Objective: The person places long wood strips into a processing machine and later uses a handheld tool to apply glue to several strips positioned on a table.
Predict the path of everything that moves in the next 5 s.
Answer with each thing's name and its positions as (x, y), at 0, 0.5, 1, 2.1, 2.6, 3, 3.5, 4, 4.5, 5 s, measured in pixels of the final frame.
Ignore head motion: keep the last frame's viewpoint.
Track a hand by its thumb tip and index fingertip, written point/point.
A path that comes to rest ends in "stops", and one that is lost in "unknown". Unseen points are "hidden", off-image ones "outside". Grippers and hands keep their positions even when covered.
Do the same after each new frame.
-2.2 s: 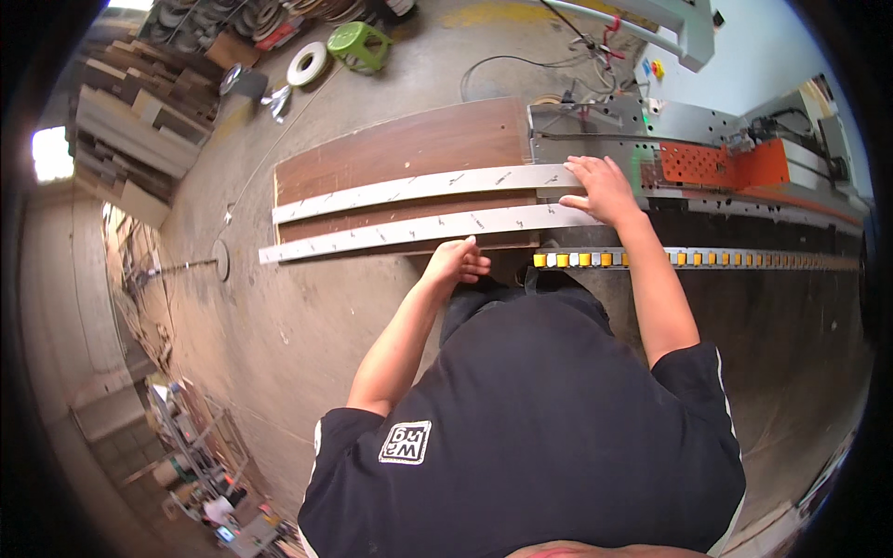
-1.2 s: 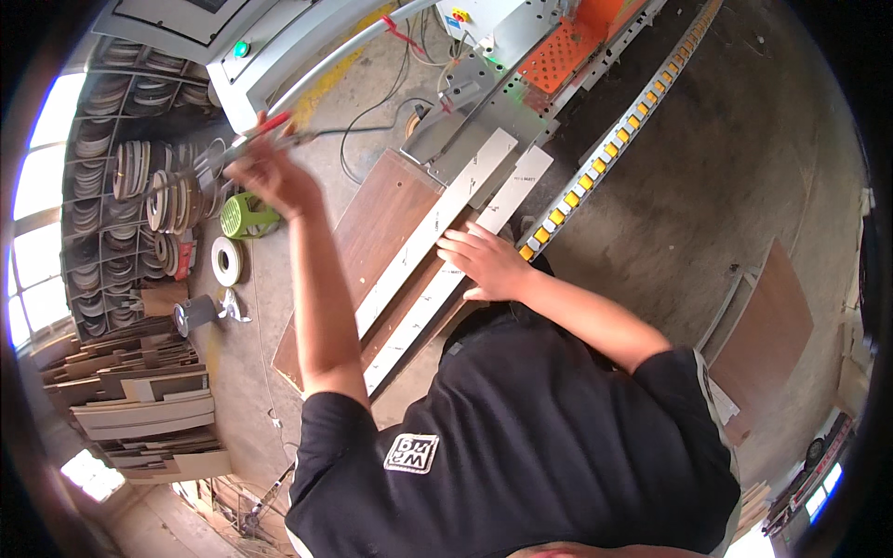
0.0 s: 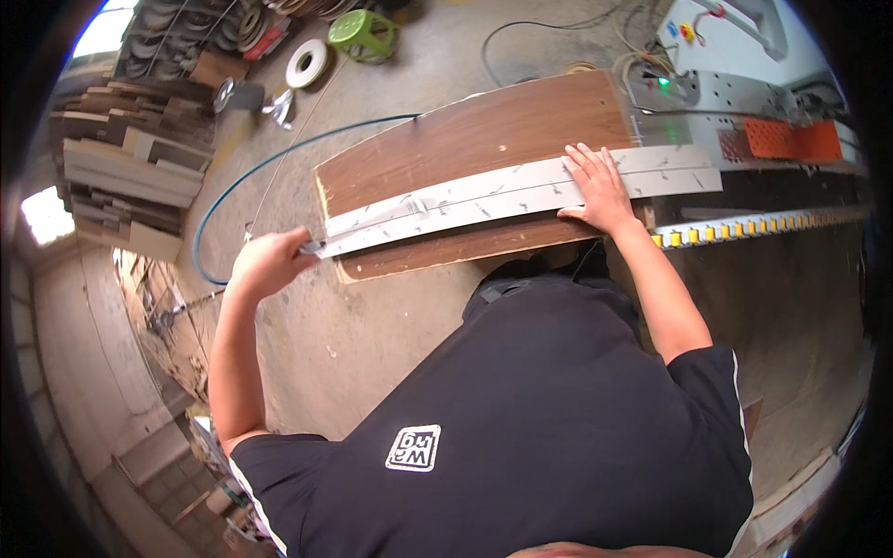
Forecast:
air blow gun with long nozzle: (310, 247) (242, 306) (300, 211) (674, 10) (683, 17) (691, 24) stops
shorter white wood strip: (500, 181) (445, 199) (530, 189) (690, 148) (589, 145) (513, 158) (542, 157) (541, 157) (508, 163) (584, 148)
longer white wood strip: (502, 205) (481, 210) (523, 205) (582, 197) (523, 209) stops
left hand: (310, 256)/(296, 249) (245, 316)/(235, 312) (292, 214)/(290, 201) (681, 25)/(668, 19) (543, 187)/(541, 179) (392, 210)/(382, 205) (359, 222)/(359, 224) (377, 252)/(373, 252) (380, 209)/(375, 214) (391, 254)/(387, 248)
right hand: (563, 211)/(567, 161) (552, 212)/(552, 165) (561, 207)/(581, 166) (633, 173)/(673, 147) (638, 167)/(672, 142) stops

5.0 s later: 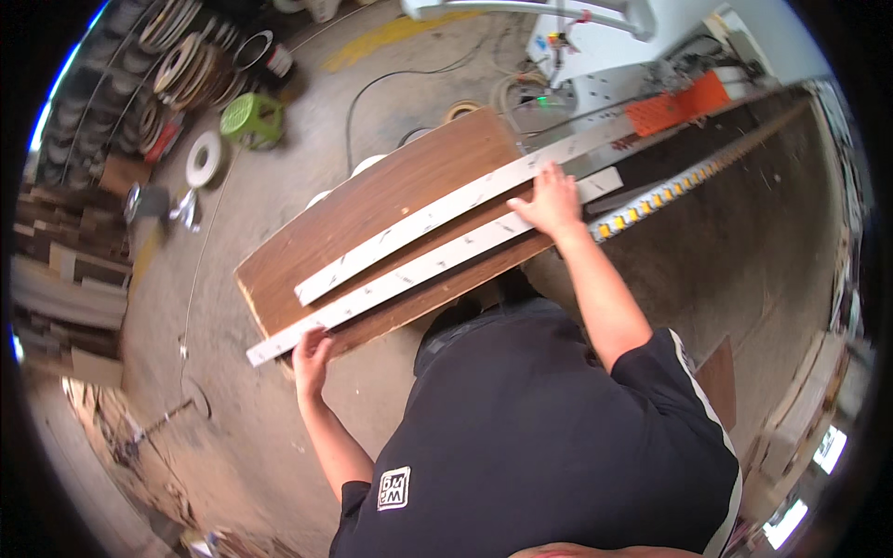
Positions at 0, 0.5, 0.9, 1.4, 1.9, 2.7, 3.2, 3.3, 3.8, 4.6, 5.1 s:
shorter white wood strip: (481, 191) (482, 172) (502, 163) (556, 136) (595, 123) (639, 113) hidden hidden hidden hidden hidden
longer white wood strip: (441, 259) (441, 259) (441, 259) (441, 259) (441, 259) (441, 259) (426, 257) (427, 254) (427, 247) (448, 222) (462, 179)
left hand: (326, 339)/(321, 334) (312, 275)/(307, 273) (346, 253)/(344, 249) (416, 232)/(407, 213) (406, 229)/(408, 228) (407, 229)/(408, 229) (468, 281)/(463, 255) (461, 283)/(451, 255) (294, 329)/(272, 335) (270, 334)/(257, 334) (286, 299)/(274, 296)
right hand: (516, 202)/(547, 166) (508, 188)/(542, 149) (551, 168)/(581, 132) (520, 181)/(554, 141) (471, 221)/(497, 172) (554, 164)/(583, 130) (492, 252)/(485, 226) (497, 243)/(490, 221) (576, 193)/(598, 159) (516, 245)/(534, 200) (529, 184)/(559, 145)

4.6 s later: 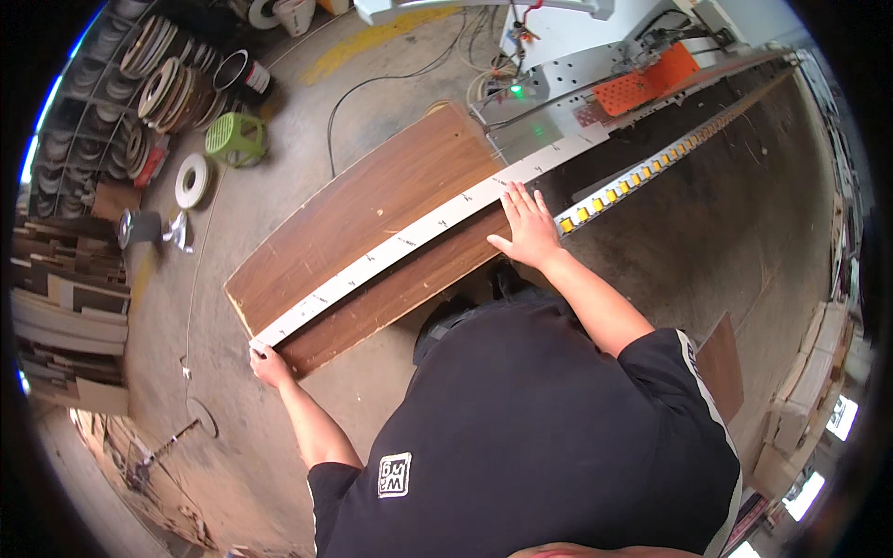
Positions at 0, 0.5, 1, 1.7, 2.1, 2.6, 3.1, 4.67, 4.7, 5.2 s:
longer white wood strip: (434, 223) (448, 177) (449, 172) (456, 168) (454, 154) (441, 141) (437, 153) (454, 163) (458, 161) (486, 148)
left hand: (264, 347)/(251, 348) (276, 311)/(265, 309) (276, 308)/(270, 304) (270, 312)/(268, 307) (264, 307)/(262, 304) (262, 297)/(257, 294) (259, 302)/(263, 297) (281, 292)/(284, 289) (285, 290)/(287, 287) (338, 263)/(337, 258)
right hand: (494, 237)/(508, 190) (502, 175)/(529, 133) (509, 165)/(535, 123) (497, 176)/(523, 133) (487, 180)/(509, 136) (475, 179)/(501, 135) (482, 180)/(510, 139) (516, 163)/(540, 124) (519, 161)/(544, 122) (548, 136)/(575, 104)

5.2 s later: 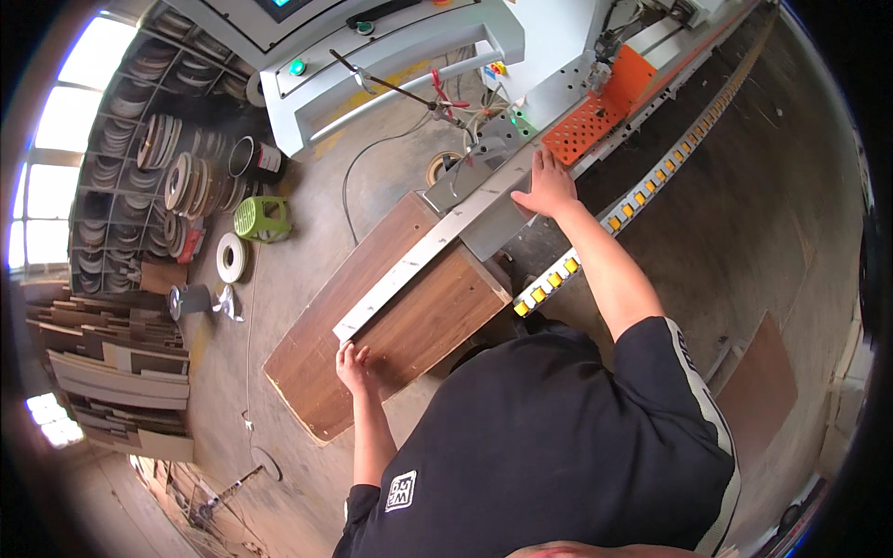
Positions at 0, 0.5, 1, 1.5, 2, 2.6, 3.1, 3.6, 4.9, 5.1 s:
longer white wood strip: (474, 208) (503, 180) (531, 158) (545, 149) hidden hidden hidden hidden hidden hidden
bundle of white wood strips: (687, 467) (687, 467) (687, 467) (687, 467) (687, 467) (687, 467) (687, 467) (687, 467) (679, 475) (678, 487)
left hand: (348, 346)/(348, 341) (393, 318)/(396, 312) (426, 298)/(427, 288) (412, 279)/(412, 271) (388, 212)/(376, 195) (573, 398)/(580, 395) (623, 442)/(624, 435) (657, 432)/(660, 428) (633, 461)/(641, 448) (634, 489)/(638, 474)
right hand: (516, 196)/(539, 152) (473, 267)/(480, 214) (438, 305)/(438, 256) (468, 257)/(488, 204) (491, 264)/(500, 231) (563, 455)/(554, 443) (556, 474)/(545, 467) (634, 461)/(623, 460) (648, 456)/(637, 454) (642, 469)/(632, 469)

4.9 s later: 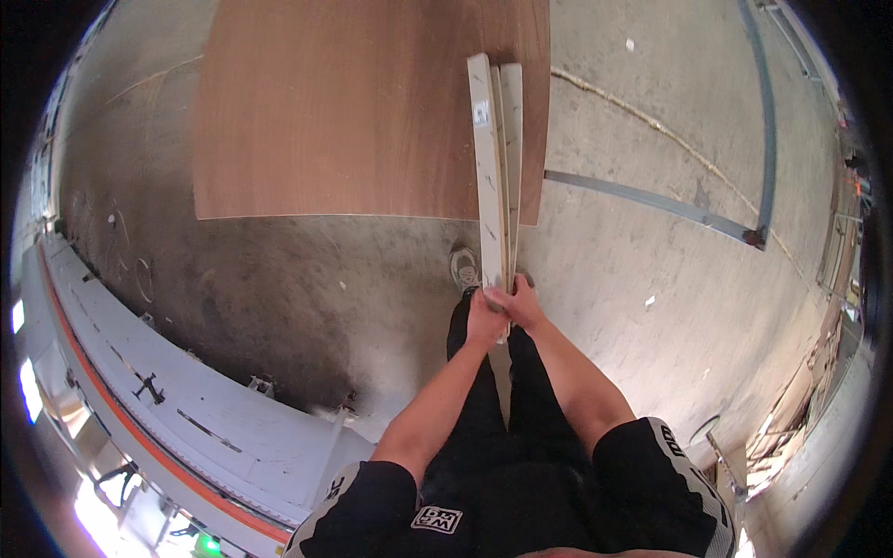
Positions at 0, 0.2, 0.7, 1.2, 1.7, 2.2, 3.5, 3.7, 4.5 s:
bundle of white wood strips: (497, 188) (512, 241) (451, 451) (443, 548) outside outside stops
left hand: (513, 308)/(489, 290) (547, 352)/(526, 320) (450, 441)/(461, 412) (446, 535)/(442, 515) (478, 554)/(464, 543) (463, 547)/(463, 543) (505, 556)/(509, 554) stops
right hand: (492, 287)/(505, 278) (513, 320)/(530, 299) (595, 441)/(579, 395) (495, 503)/(471, 498) (458, 547)/(443, 542) (423, 552)/(414, 551) (438, 548)/(424, 557) stops

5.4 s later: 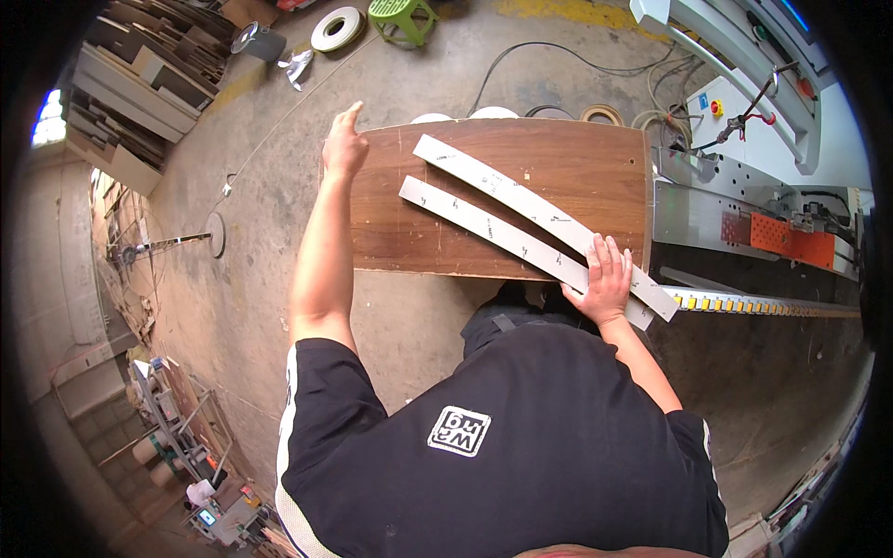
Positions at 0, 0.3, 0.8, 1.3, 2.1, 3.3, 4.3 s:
bundle of white wood strips: (527, 223) (530, 223) (529, 226) (530, 221) (527, 226) (544, 243) (563, 236)
left hand: (369, 123)/(366, 121) (426, 150)/(409, 158) (358, 111)/(350, 118) (384, 134)/(375, 122) (428, 156)/(423, 155) (488, 247)/(495, 216) (698, 139)/(693, 112)
right hand: (568, 283)/(590, 248) (568, 283)/(589, 248) (568, 282)/(591, 248) (588, 270)/(601, 253) (573, 262)/(594, 234) (601, 285)/(618, 250) (650, 308)/(646, 310)

